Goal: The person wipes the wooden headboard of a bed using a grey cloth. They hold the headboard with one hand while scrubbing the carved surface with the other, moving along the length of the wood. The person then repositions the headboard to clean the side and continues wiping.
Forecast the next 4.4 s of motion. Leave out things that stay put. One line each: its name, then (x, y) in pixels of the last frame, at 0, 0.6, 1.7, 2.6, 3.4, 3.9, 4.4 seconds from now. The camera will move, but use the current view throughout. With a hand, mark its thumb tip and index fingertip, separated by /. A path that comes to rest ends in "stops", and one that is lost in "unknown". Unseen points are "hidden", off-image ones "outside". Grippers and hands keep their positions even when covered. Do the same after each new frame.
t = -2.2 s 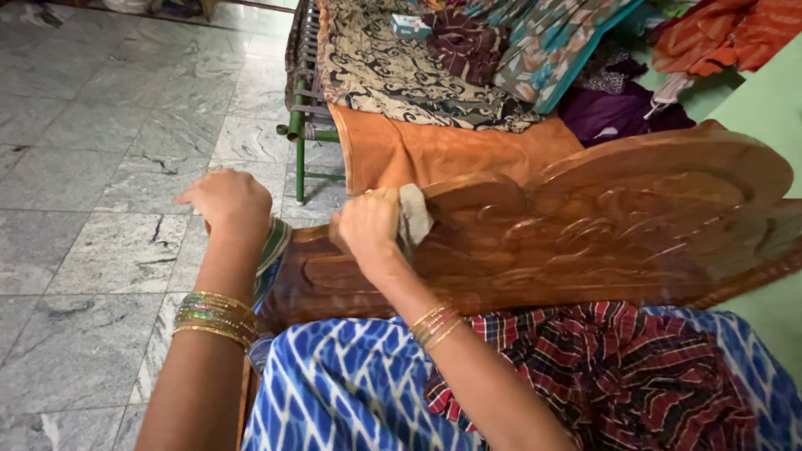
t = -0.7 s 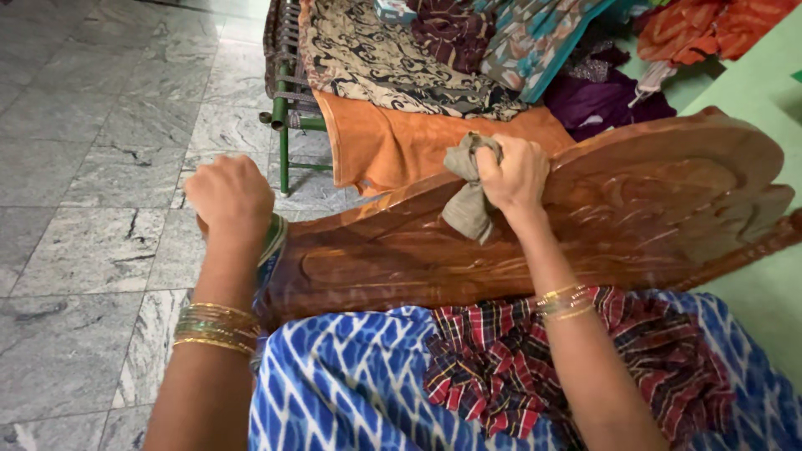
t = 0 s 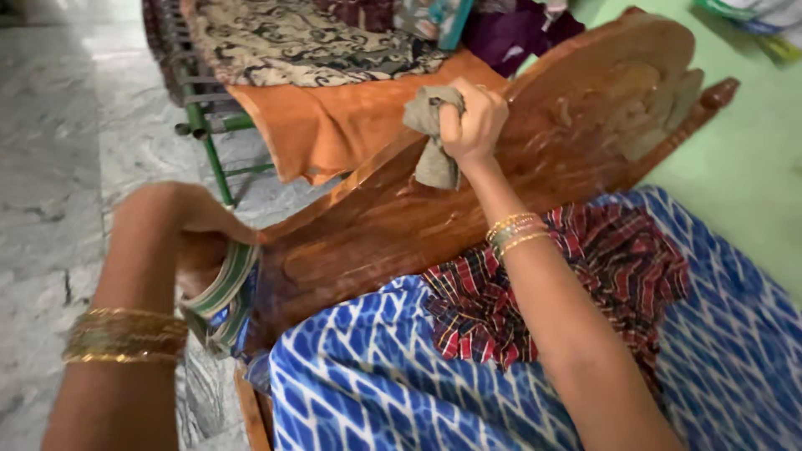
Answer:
grey cloth: (434, 135) (429, 138) (421, 132) (413, 131) (499, 127) (549, 94) (467, 156)
left hand: (258, 239)/(211, 240) (230, 250)/(194, 217) (346, 91)/(370, 126) (371, 151)/(364, 174) (361, 162)/(357, 184) (363, 159)/(359, 184) (363, 168)/(359, 186)
right hand: (449, 100)/(446, 99) (446, 103)/(442, 103) (438, 112)/(443, 93) (418, 125)/(422, 105) (438, 133)/(445, 127) (572, 42)/(565, 56) (454, 125)/(459, 118)

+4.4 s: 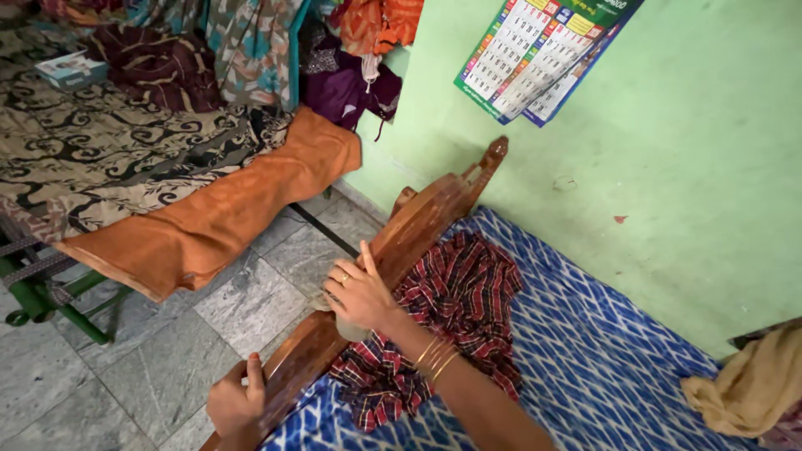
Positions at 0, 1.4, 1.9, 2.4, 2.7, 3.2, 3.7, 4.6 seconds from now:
grey cloth: (347, 319) (388, 267) (393, 265) (392, 258) (391, 259) (321, 295) (270, 335) (251, 349)
left hand: (254, 357)/(254, 366) (252, 365)/(247, 375) outside outside outside outside outside (153, 446)/outside
right hand: (327, 298)/(328, 284) (369, 226)/(378, 220) (378, 222)/(385, 217) (386, 217)/(388, 211) (386, 216)/(387, 207) (324, 295)/(316, 285) (263, 339)/(266, 331) (231, 383)/(228, 373)

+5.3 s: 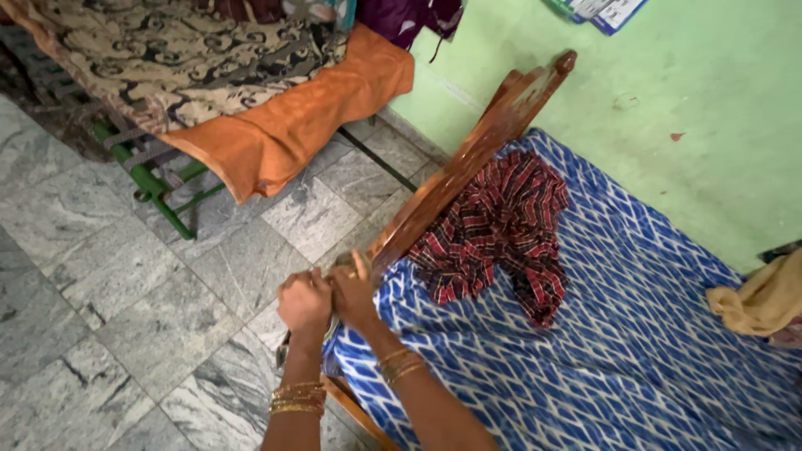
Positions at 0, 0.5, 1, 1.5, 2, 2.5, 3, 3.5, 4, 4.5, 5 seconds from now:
grey cloth: (343, 263) (409, 235) (377, 225) (364, 245) (359, 242) (365, 242) (366, 248) (368, 245) (372, 253) (374, 255) (433, 168)
left hand: (316, 271)/(312, 277) (313, 275)/(310, 282) (317, 272)/(313, 282) (320, 268)/(318, 277) (322, 272)/(323, 277) (338, 280)/(332, 288) (336, 299)/(334, 299) (337, 301)/(337, 294) (344, 327)/(340, 297) (349, 328)/(343, 307) (339, 338)/(347, 292)
right hand: (327, 281)/(326, 279) (404, 212)/(400, 200) (368, 248)/(367, 242) (344, 268)/(345, 260) (344, 268)/(344, 257) (343, 274)/(347, 258) (347, 271)/(352, 262) (346, 279)/(353, 264) (350, 277)/(357, 266) (353, 279)/(361, 264) (410, 187)/(418, 184)

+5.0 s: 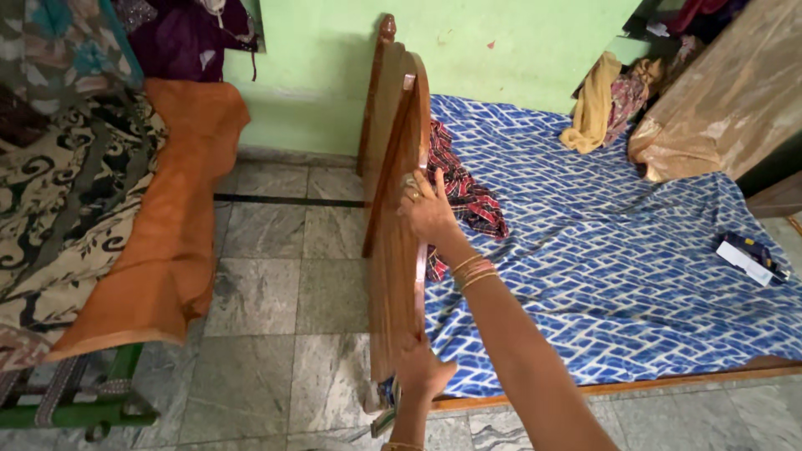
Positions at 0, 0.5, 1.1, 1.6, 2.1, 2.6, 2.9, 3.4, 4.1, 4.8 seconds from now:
grey cloth: (412, 187) (431, 237) (406, 218) (411, 214) (406, 210) (405, 206) (414, 214) (419, 219) (422, 112) (425, 119)
left hand: (454, 364)/(420, 329) (454, 366)/(416, 304) (450, 359)/(410, 314) (380, 359)/(363, 335) (305, 286)/(294, 278) (319, 232)/(310, 224) (345, 192)/(338, 194) (386, 145)/(387, 132) (373, 119)/(377, 106) (411, 98)/(428, 77)
right hand: (407, 214)/(407, 207) (406, 267)/(411, 264) (403, 241)/(400, 221) (408, 238)/(423, 197) (405, 230)/(418, 194) (402, 228)/(414, 189) (411, 232)/(431, 199) (419, 240)/(439, 210) (426, 111)/(444, 93) (421, 115)/(440, 119)

